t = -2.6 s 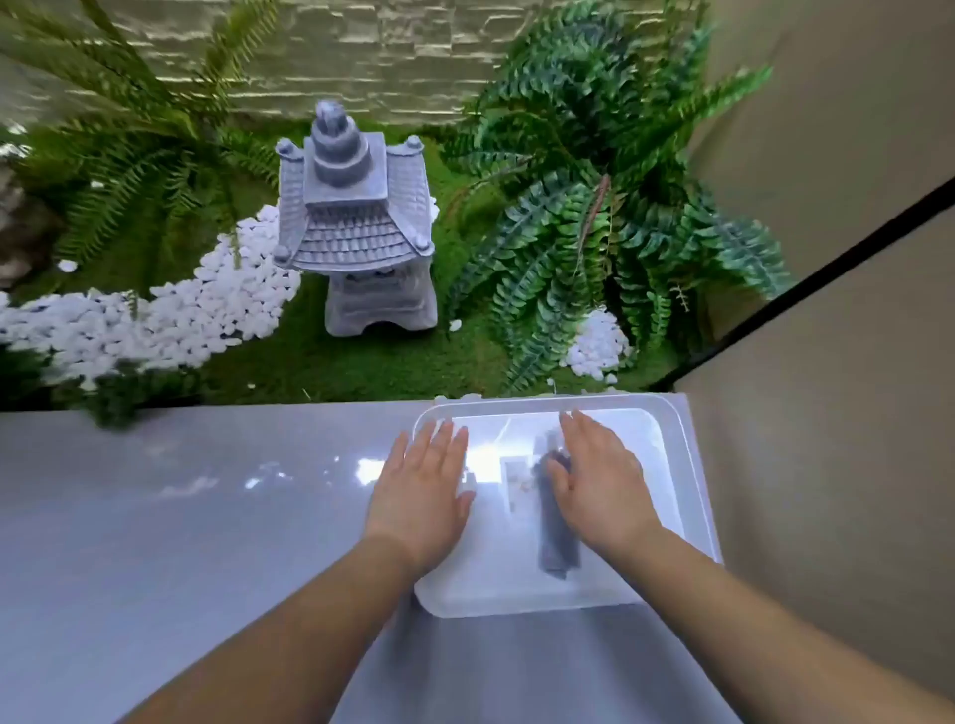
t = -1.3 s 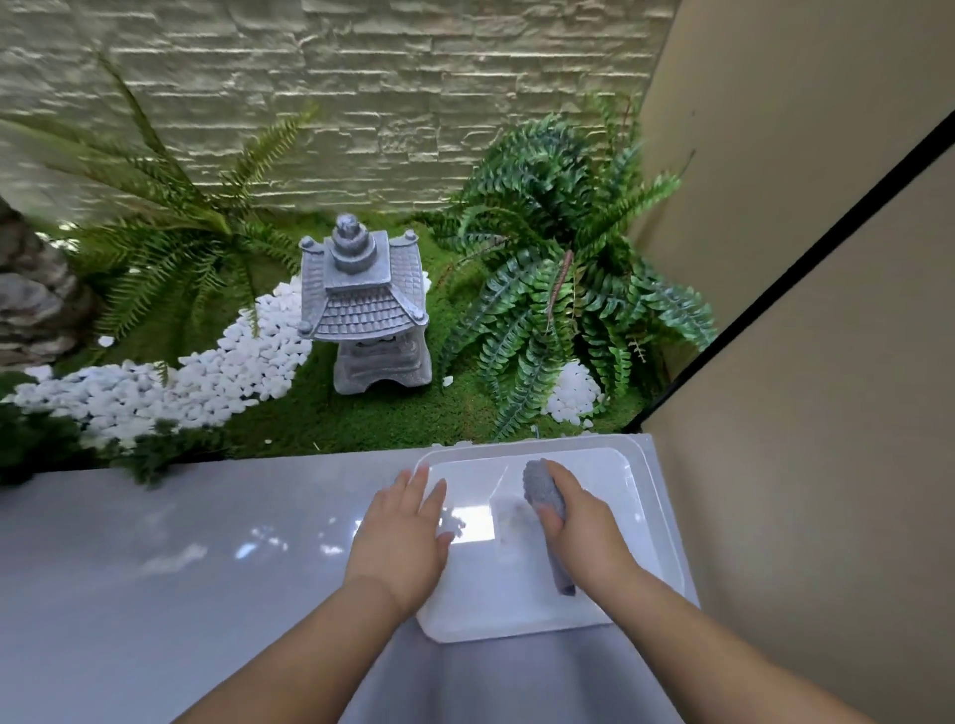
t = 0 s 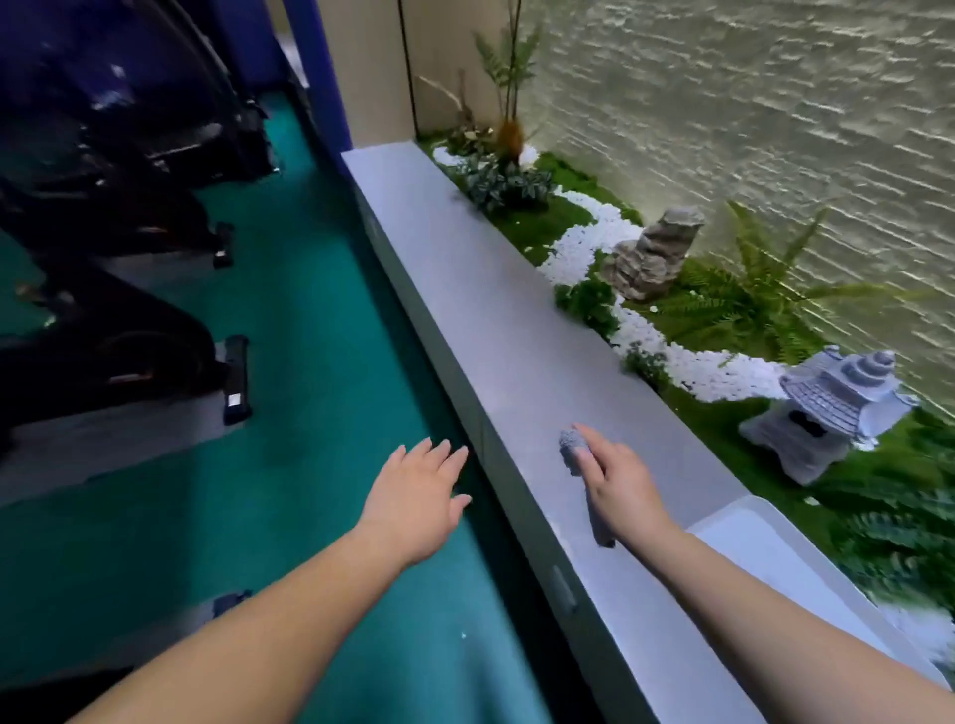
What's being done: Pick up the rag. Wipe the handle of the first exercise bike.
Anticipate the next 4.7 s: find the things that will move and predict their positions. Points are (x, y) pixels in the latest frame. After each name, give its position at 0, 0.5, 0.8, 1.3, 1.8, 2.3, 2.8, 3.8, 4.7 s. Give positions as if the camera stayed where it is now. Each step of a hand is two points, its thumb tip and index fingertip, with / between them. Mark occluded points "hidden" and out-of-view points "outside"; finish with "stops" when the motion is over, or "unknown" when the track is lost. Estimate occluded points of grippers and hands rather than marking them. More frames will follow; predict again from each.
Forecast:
gray rag: (586, 488) (349, 625) outside outside outside hidden hidden hidden hidden
left hand: (468, 490)/(463, 438) (190, 680)/(187, 598) outside outside unknown
right hand: (576, 445)/(566, 433) (307, 581)/(312, 545) outside/(160, 695) outside unknown

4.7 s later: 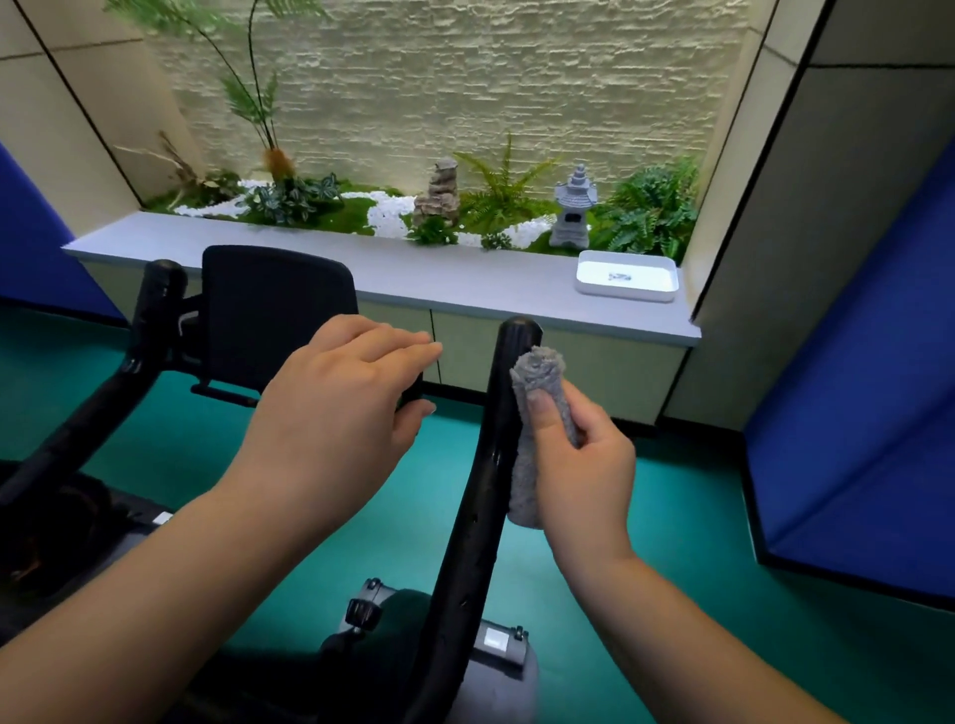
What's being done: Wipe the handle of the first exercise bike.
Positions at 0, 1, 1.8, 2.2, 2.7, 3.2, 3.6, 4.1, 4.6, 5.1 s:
gray rag: (533, 436) (547, 433) (469, 369) (471, 374) (461, 437) (503, 464) (487, 514) (496, 467) (490, 474) (507, 579)
left hand: (415, 411)/(422, 347) (418, 401)/(424, 348) (406, 419)/(409, 343) (390, 419)/(398, 346) (363, 431)/(395, 367) (376, 432)/(391, 374) (398, 451)/(412, 363) (403, 468)/(430, 382) (397, 474)/(426, 390) (403, 483)/(422, 401)
right hand: (532, 391)/(532, 371) (535, 392)/(543, 357) (462, 365)/(461, 358) (467, 363)/(480, 360) (448, 427)/(450, 428) (497, 475)/(483, 430) (472, 520)/(457, 477) (483, 471)/(480, 434) (472, 476)/(467, 444) (488, 532)/(494, 527)

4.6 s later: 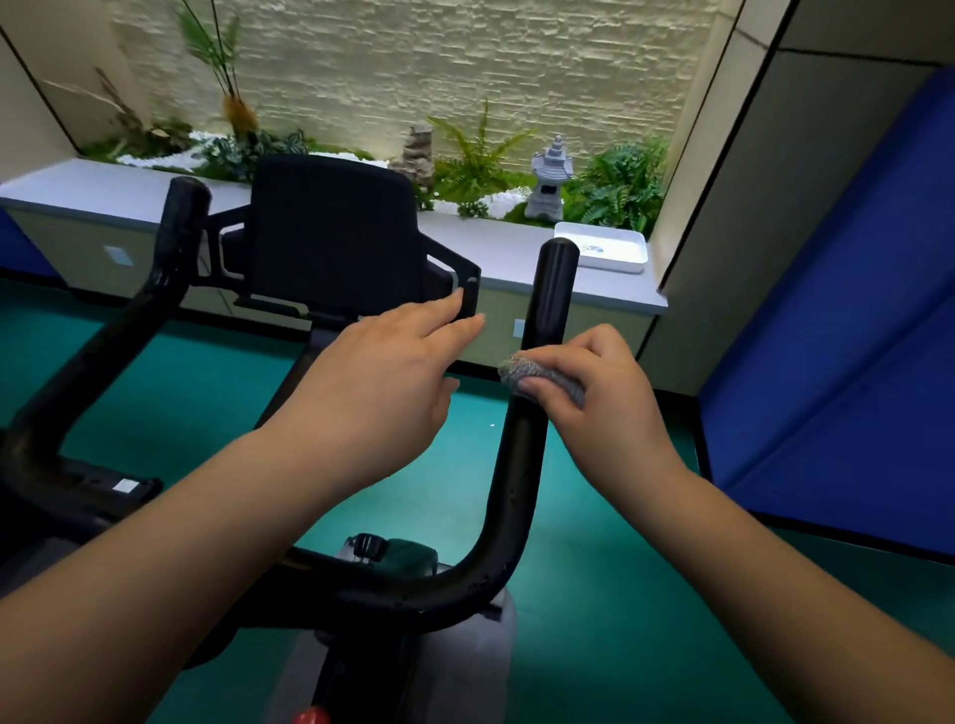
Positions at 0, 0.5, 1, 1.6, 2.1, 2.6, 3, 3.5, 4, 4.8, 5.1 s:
gray rag: (537, 376) (558, 461) (537, 511) (549, 465) (500, 406) (484, 429) (491, 406) (504, 496) (510, 509) (478, 591) (435, 602)
left hand: (458, 372)/(485, 297) (465, 379)/(481, 307) (457, 370)/(477, 302) (457, 368)/(478, 301) (436, 390)/(455, 318) (359, 416)/(376, 346) (313, 442)/(350, 391) (267, 424)/(323, 370) (271, 476)/(303, 441) (262, 516)/(288, 485) (264, 520)/(292, 480)
right hand: (521, 378)/(514, 351) (538, 424)/(546, 417) (539, 434)/(514, 464) (552, 393)/(525, 411) (491, 403)/(486, 391) (470, 422)/(484, 423) (476, 397)/(484, 396) (467, 474)/(469, 471) (496, 492)/(489, 452) (463, 585)/(479, 527) (433, 593)/(437, 546)

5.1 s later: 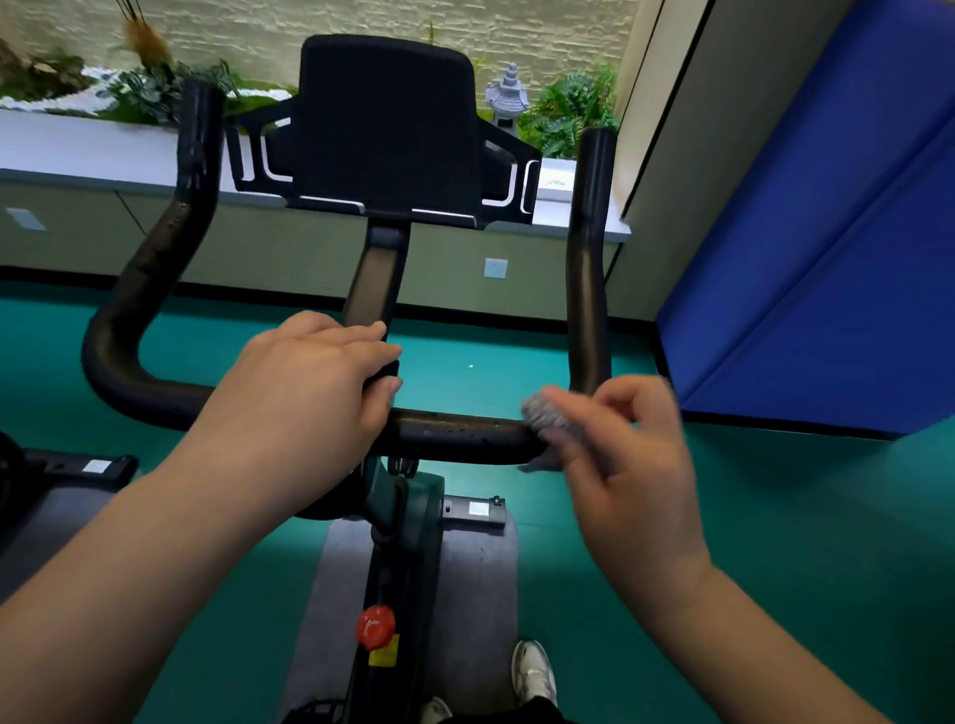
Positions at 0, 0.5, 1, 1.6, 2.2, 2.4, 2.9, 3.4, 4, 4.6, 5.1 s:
gray rag: (555, 427) (568, 424) (484, 445) (516, 432) (480, 430) (466, 429) (445, 431) (391, 446) (388, 457) (412, 560) (466, 549)
left hand: (385, 385)/(390, 359) (382, 390)/(384, 359) (355, 395)/(361, 351) (359, 399)/(364, 354) (346, 397)/(357, 354) (344, 394)/(364, 355) (345, 389)/(364, 352) (340, 391)/(359, 352) (338, 391)/(355, 354) (333, 396)/(353, 354) (332, 396)/(352, 354)
right hand: (553, 419)/(549, 383) (564, 420)/(562, 392) (479, 437)/(474, 409) (482, 400)/(500, 415) (423, 397)/(446, 418) (421, 402)/(428, 407) (421, 433)/(418, 414) (396, 441)/(399, 434) (402, 462)/(396, 442) (393, 497)/(375, 484) (447, 488)/(448, 477)

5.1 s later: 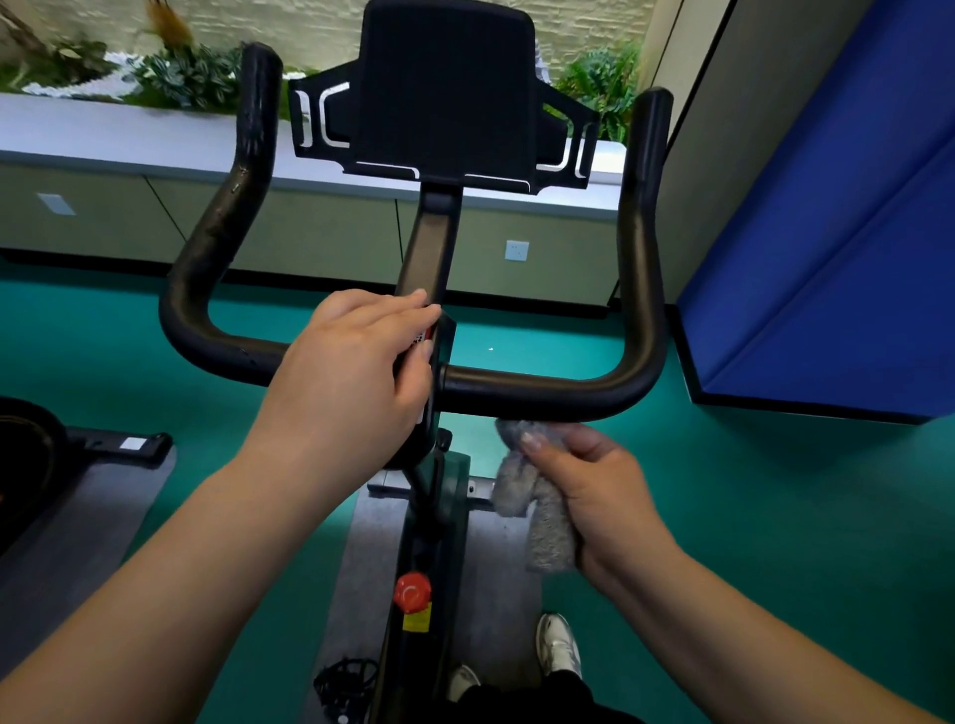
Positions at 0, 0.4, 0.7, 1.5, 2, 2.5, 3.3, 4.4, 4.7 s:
gray rag: (537, 496) (532, 492) (564, 500) (566, 489) (644, 440) (650, 411) (592, 378) (649, 322) (654, 295)
left hand: (415, 346)/(427, 309) (418, 342)/(430, 310) (414, 338)/(430, 309) (423, 337)/(438, 309) (441, 340)/(442, 310) (444, 344)/(445, 311) (443, 336)/(448, 310) (438, 328)/(444, 309) (493, 332)/(488, 317)
right hand: (517, 438)/(517, 428) (514, 435)/(517, 424) (565, 451)/(572, 429) (565, 438)/(575, 428) (647, 392)/(650, 371) (656, 360)/(641, 336) (584, 377)/(573, 351) (644, 264)/(626, 251) (625, 301)/(625, 253)

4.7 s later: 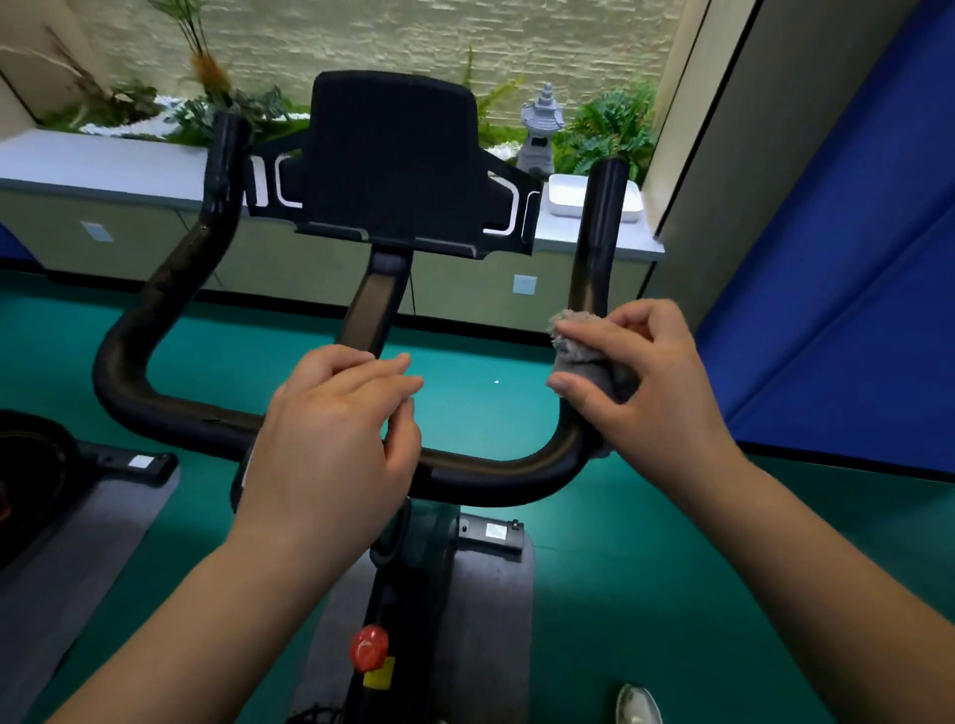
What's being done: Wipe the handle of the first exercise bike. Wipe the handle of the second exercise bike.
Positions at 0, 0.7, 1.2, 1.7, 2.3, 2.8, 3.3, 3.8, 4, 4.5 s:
gray rag: (586, 366) (815, 384) (802, 314) (707, 240) (618, 168) (527, 150) (421, 155) (290, 160) (248, 174) (139, 202)
left hand: (402, 404)/(410, 384) (783, 381)/(756, 367) (778, 296)/(782, 287) (670, 225)/(679, 220) (588, 162)/(590, 148) (511, 132)/(500, 130) (401, 145)/(394, 141) (291, 173)/(269, 184) (268, 201)/(243, 213) (171, 248)/(142, 267)
right hand: (556, 371)/(558, 321) (802, 352)/(780, 319) (781, 291)/(779, 259) (704, 216)/(686, 206) (612, 155)/(610, 148) (510, 147)/(507, 134) (403, 156)/(401, 156) (266, 151)/(260, 159) (230, 170)/(214, 177) (122, 209)/(105, 198)

